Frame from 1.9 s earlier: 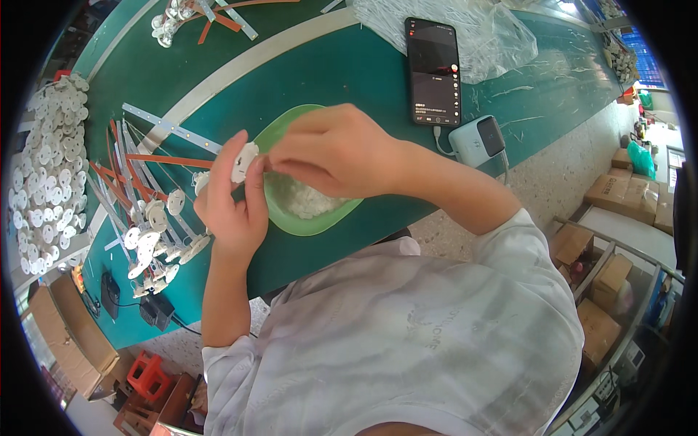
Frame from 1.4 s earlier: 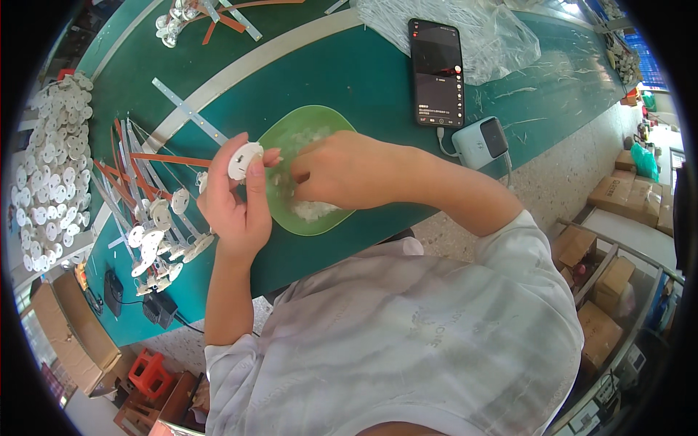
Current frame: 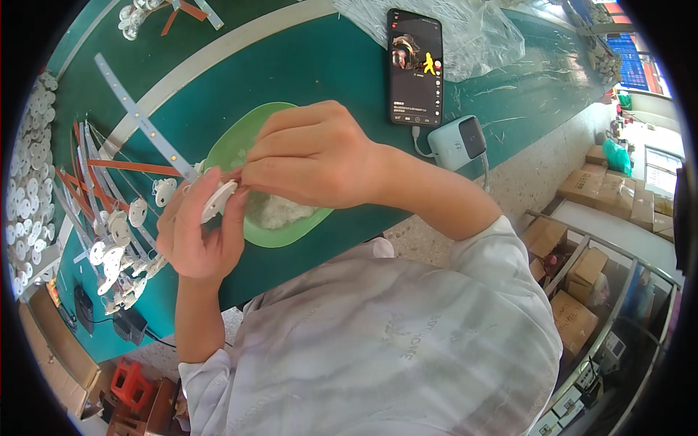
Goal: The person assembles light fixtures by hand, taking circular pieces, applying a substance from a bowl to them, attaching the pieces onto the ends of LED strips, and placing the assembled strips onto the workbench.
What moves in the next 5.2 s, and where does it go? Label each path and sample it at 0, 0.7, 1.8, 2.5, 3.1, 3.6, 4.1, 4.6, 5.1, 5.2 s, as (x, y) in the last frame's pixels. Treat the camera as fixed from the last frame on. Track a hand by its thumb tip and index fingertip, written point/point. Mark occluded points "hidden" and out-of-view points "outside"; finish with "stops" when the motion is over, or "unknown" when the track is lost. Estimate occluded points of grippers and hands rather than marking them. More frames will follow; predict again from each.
LED strip with round white base: (161, 144) (152, 147) (141, 154) (136, 150) (151, 180) (154, 174) (153, 175) (141, 150) (88, 146) (58, 166)
left hand: (239, 184)/(216, 165) (233, 183)/(209, 169) (219, 187)/(184, 172) (215, 177)/(182, 135) (214, 178)/(187, 137) (221, 182)/(193, 138) (218, 181)/(188, 139) (226, 180)/(200, 135) (148, 177)/(126, 142) (112, 195)/(94, 162)
right hand: (261, 181)/(254, 173) (258, 178)/(260, 174) (235, 178)/(230, 159) (237, 165)/(231, 161) (242, 178)/(234, 174) (244, 174)/(228, 165) (244, 176)/(229, 172) (255, 174)/(232, 162) (242, 151)/(236, 150) (240, 154)/(234, 154)

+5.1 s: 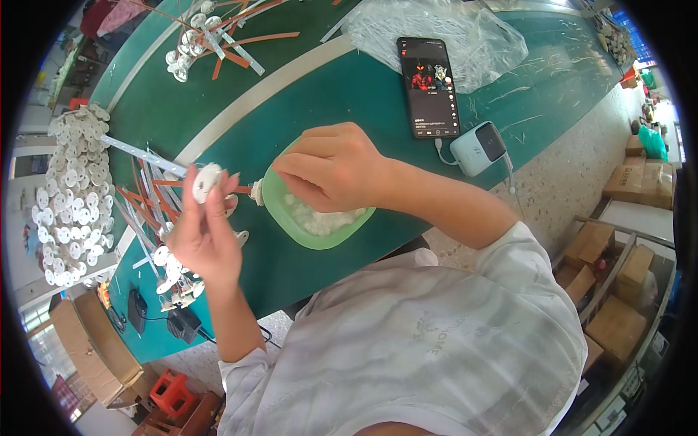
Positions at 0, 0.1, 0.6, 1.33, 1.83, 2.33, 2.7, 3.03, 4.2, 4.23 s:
LED strip with round white base: (161, 162) (133, 175) (124, 244) hidden hidden hidden hidden hidden hidden hidden
LED strip with round white base: hidden hidden hidden hidden (135, 10) (160, 92) (197, 164) (209, 135) (208, 151) (213, 149)
left hand: (214, 189)/(195, 162) (182, 201)/(166, 176) (140, 265)/(141, 244) (217, 59)/(226, 51) (90, 32)/(88, 30) unknown
right hand: (292, 168)/(287, 167) (290, 171)/(285, 170) (289, 183)/(286, 183) (287, 189)/(285, 186) (286, 171)/(277, 167) (280, 208)/(244, 210) (286, 247)/(279, 204) (285, 235)/(275, 209) (284, 214)/(270, 204) (286, 211)/(272, 202)

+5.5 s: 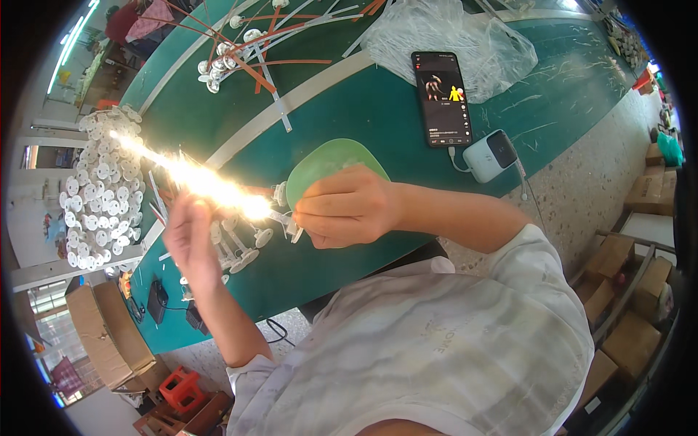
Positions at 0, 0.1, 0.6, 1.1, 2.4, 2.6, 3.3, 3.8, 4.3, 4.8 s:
LED strip with round white base: (213, 187) (214, 186) (243, 142) (245, 147) (225, 167) (224, 168) (244, 161) (280, 164) (245, 163) (242, 168)
left hand: (207, 209)/(199, 183) (237, 208)/(207, 180) (301, 191)/(288, 156) (301, 198)/(286, 165) (299, 208)/(302, 186) (294, 201)/(288, 193) (308, 230)/(276, 207) (323, 241)/(324, 226) (298, 209)/(288, 193) (266, 203)/(261, 165)
right hand: (314, 213)/(305, 215) (313, 209)/(304, 209) (306, 186)/(299, 177) (310, 198)/(300, 192) (312, 202)/(306, 190) (311, 201)/(305, 189) (315, 230)/(300, 214) (313, 229)/(312, 228) (317, 204)/(311, 191) (332, 219)/(329, 214)

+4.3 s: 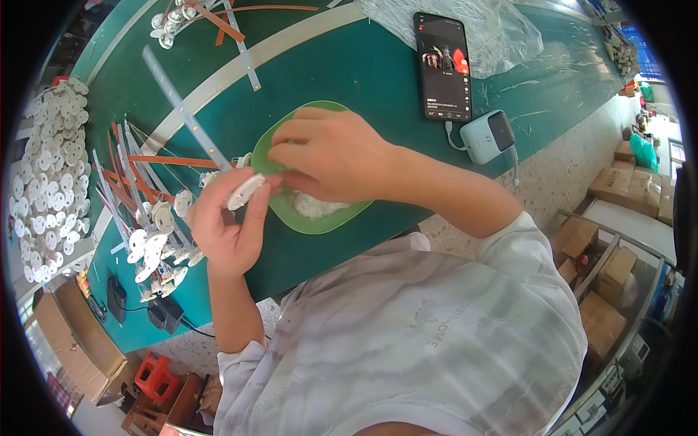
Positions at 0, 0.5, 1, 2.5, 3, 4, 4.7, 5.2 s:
LED strip with round white base: (199, 132) (194, 140) (187, 146) (185, 143) (176, 164) (193, 172) (192, 186) (180, 148)
left hand: (267, 188)/(255, 169) (228, 186)/(220, 133) (237, 176)/(232, 129) (234, 184)/(232, 137) (255, 177)/(240, 136) (258, 182)/(236, 147) (275, 191)/(250, 156) (265, 178)/(251, 147)
right hand: (288, 179)/(281, 164) (305, 196)/(301, 190) (305, 184)/(284, 183) (280, 183)/(274, 178) (281, 171)/(272, 167) (282, 179)/(267, 177) (283, 176)/(279, 173) (275, 177)/(270, 174)

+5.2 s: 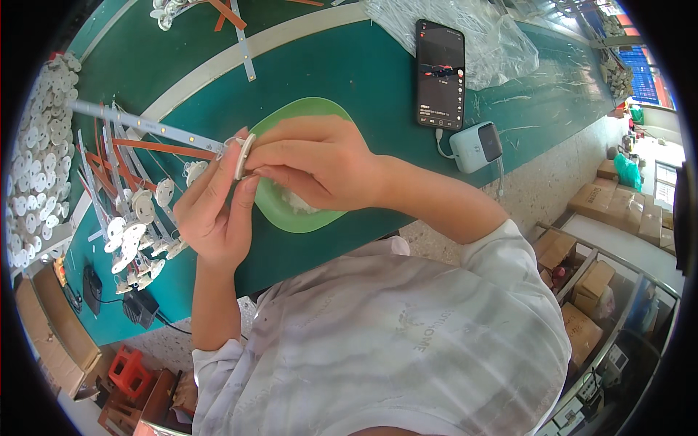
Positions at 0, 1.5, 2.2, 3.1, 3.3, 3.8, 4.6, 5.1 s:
LED strip with round white base: (169, 132) (95, 206) hidden hidden hidden hidden hidden hidden
LED strip with round white base: hidden hidden hidden hidden hidden outside (224, 2) (212, 63)
left hand: (252, 170)/(243, 137) (96, 238)/(96, 224) (116, 163)/(114, 132) (183, 2)/outside (166, 11)/outside (177, 23)/(178, 15) (179, 18)/(185, 11) (225, 200)/(211, 178)
right hand: (265, 170)/(260, 167) (265, 189)/(270, 184) (267, 187)/(274, 182) (273, 175)/(279, 170) (266, 182)/(272, 179) (270, 175)/(278, 171) (267, 180)/(281, 175) (278, 149)/(287, 142)

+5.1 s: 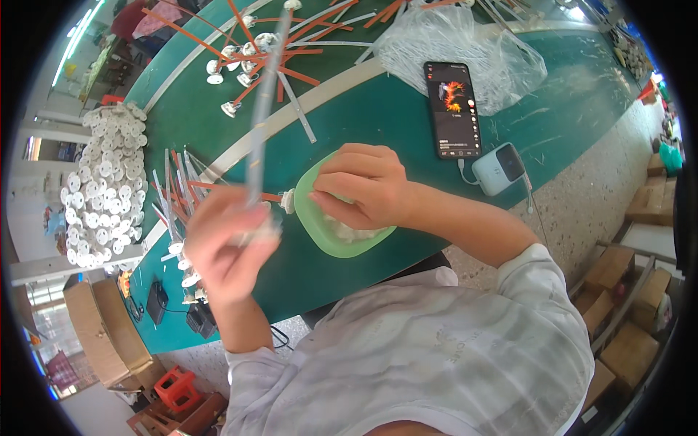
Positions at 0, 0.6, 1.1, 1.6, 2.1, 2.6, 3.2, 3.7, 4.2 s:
LED strip with round white base: (258, 136) (259, 154) (262, 167) (264, 159) (259, 166) (239, 157) (249, 158) (258, 157) (246, 172)
left hand: (277, 228)/(266, 212) (312, 206)/(306, 182) (314, 206)/(299, 180) (312, 204)/(301, 182) (313, 198)/(305, 175) (290, 180)/(280, 160) (292, 186)/(284, 168) (299, 195)/(290, 173) (279, 200)/(273, 165)
right hand: (318, 193)/(322, 187) (310, 215)/(307, 202) (320, 200)/(304, 198) (319, 199)/(308, 199) (319, 195)/(306, 195) (337, 229)/(324, 214) (334, 229)/(333, 226) (324, 211)/(321, 207) (317, 191)/(307, 186)

